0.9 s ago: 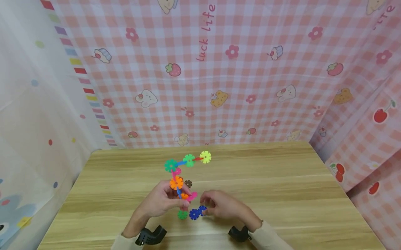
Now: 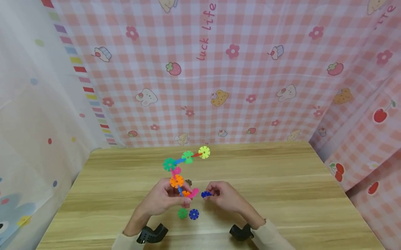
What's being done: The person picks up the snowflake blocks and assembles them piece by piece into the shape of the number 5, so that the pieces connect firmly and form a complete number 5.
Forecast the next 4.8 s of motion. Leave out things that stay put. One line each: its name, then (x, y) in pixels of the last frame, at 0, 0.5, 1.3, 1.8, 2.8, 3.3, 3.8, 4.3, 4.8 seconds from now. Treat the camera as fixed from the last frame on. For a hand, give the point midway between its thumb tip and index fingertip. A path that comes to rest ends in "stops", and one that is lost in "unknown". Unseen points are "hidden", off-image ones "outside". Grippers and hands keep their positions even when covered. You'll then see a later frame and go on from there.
multicolored snowflake block assembly: (177, 181) (177, 181) (178, 181) (181, 184) (184, 175) (180, 176) (179, 177) (176, 177) (175, 178)
dark blue snowflake block: (206, 194) (205, 208) (212, 181) (219, 168) (223, 168) (216, 187) (212, 196) (214, 198) (221, 196)
left hand: (190, 194) (191, 194) (191, 194) (195, 196) (191, 174) (182, 167) (182, 159) (183, 157) (186, 159)
right hand: (205, 197) (206, 210) (207, 185) (211, 170) (213, 166) (210, 190) (208, 198) (208, 200) (215, 197)

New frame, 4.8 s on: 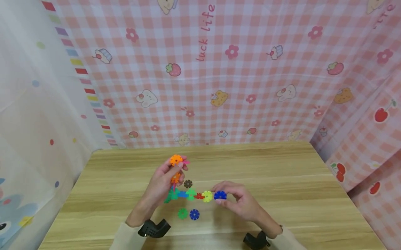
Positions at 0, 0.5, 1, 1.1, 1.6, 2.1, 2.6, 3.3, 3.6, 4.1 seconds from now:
multicolored snowflake block assembly: (175, 178) (182, 188) (185, 189) (185, 189) (186, 190) (188, 192) (193, 186) (193, 191) (192, 193) (190, 191)
dark blue snowflake block: (220, 196) (212, 187) (215, 180) (215, 180) (215, 184) (217, 187) (221, 184) (220, 187) (218, 189) (222, 184)
left hand: (186, 159) (197, 170) (201, 174) (201, 174) (202, 175) (203, 175) (201, 176) (204, 178) (205, 179) (203, 176)
right hand: (215, 197) (208, 185) (206, 179) (204, 179) (201, 180) (204, 182) (208, 178) (208, 183) (206, 185) (212, 181)

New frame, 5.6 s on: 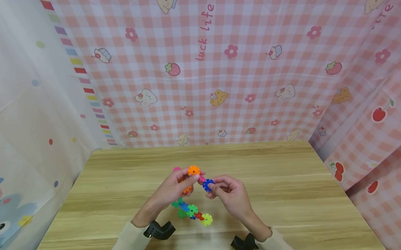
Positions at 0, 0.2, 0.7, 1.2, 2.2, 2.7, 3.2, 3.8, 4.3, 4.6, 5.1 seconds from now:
multicolored snowflake block assembly: (186, 188) (186, 188) (186, 189) (184, 191) (191, 193) (193, 185) (187, 184) (182, 175) (184, 176) stops
dark blue snowflake block: (209, 185) (209, 187) (209, 187) (214, 189) hidden hidden hidden hidden (220, 185) (214, 185) (208, 190)
left hand: (201, 172) (201, 174) (201, 176) (202, 178) (206, 180) (197, 178) (195, 174) (187, 164) (190, 165) (189, 161) (194, 169)
right hand: (208, 181) (208, 183) (208, 183) (214, 184) (199, 182) (197, 190) (202, 189) (223, 186) (218, 183) (210, 182) (202, 187)

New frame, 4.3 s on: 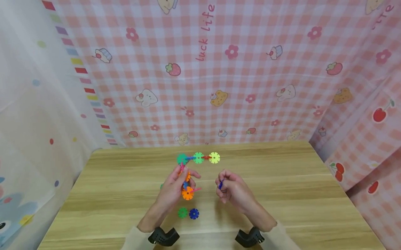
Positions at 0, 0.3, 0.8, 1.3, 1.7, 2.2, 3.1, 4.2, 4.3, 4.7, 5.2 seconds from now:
dark blue snowflake block: (221, 185) (215, 185) (208, 190) (209, 189) (213, 186) (214, 186) (212, 183) (212, 187) (212, 187) (209, 191) (207, 190)
left hand: (191, 165) (190, 161) (194, 169) (196, 171) (202, 183) (204, 184) (202, 187) (200, 189) stops
right hand: (219, 183) (210, 182) (202, 187) (204, 187) (206, 185) (206, 185) (211, 179) (212, 184) (212, 184) (210, 186) (207, 186)

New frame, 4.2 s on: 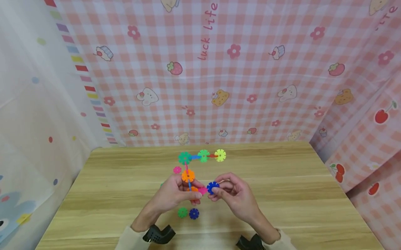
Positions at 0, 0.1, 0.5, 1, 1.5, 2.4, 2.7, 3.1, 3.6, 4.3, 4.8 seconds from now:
multicolored snowflake block assembly: (188, 176) (188, 176) (189, 176) (186, 176) (180, 171) (177, 169) (175, 170) (172, 172) (175, 172) stops
dark blue snowflake block: (213, 187) (213, 188) (210, 191) (208, 190) (203, 181) (200, 180) (199, 180) (198, 179) (200, 179) stops
dark blue snowflake block: (194, 213) (194, 213) (194, 213) (194, 213) (194, 213) (197, 211) (205, 187) (211, 180) (208, 182) (207, 183) (206, 187)
left hand: (201, 189) (201, 189) (202, 189) (200, 189) (195, 182) (192, 179) (192, 178) (193, 176) (196, 175) stops
right hand: (213, 184) (213, 184) (211, 187) (208, 186) (207, 180) (195, 208) (201, 187) (209, 179) (206, 180) (206, 181) (204, 183)

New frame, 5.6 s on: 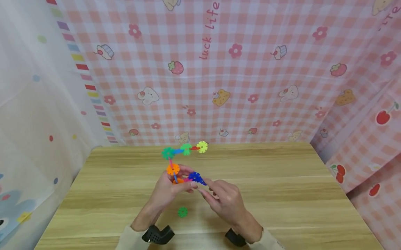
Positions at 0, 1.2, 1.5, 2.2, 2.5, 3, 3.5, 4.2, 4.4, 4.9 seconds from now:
multicolored snowflake block assembly: (173, 169) (161, 162) (162, 162) (163, 162) (165, 162) (168, 163) (171, 164) (167, 161) (168, 162) (169, 163)
dark blue snowflake block: (195, 177) (183, 169) (183, 170) (185, 172) (187, 172) (189, 175) (189, 176) (189, 171) stops
dark blue snowflake block: (202, 181) (192, 174) (192, 174) (194, 177) (195, 177) (198, 180) (198, 182) (197, 176) (198, 178) (201, 176)
brown snowflake block: hidden (188, 182) (192, 182) (205, 183) (206, 182) (205, 184) (204, 185) (204, 180) (205, 180) (208, 178)
left hand: (194, 174) (182, 163) (181, 163) (185, 166) (186, 166) (189, 169) (191, 171) (188, 167) stops
right hand: (202, 181) (187, 180) (189, 182) (204, 179) (205, 179) (204, 181) (204, 183) (203, 178) (204, 178) (207, 175)

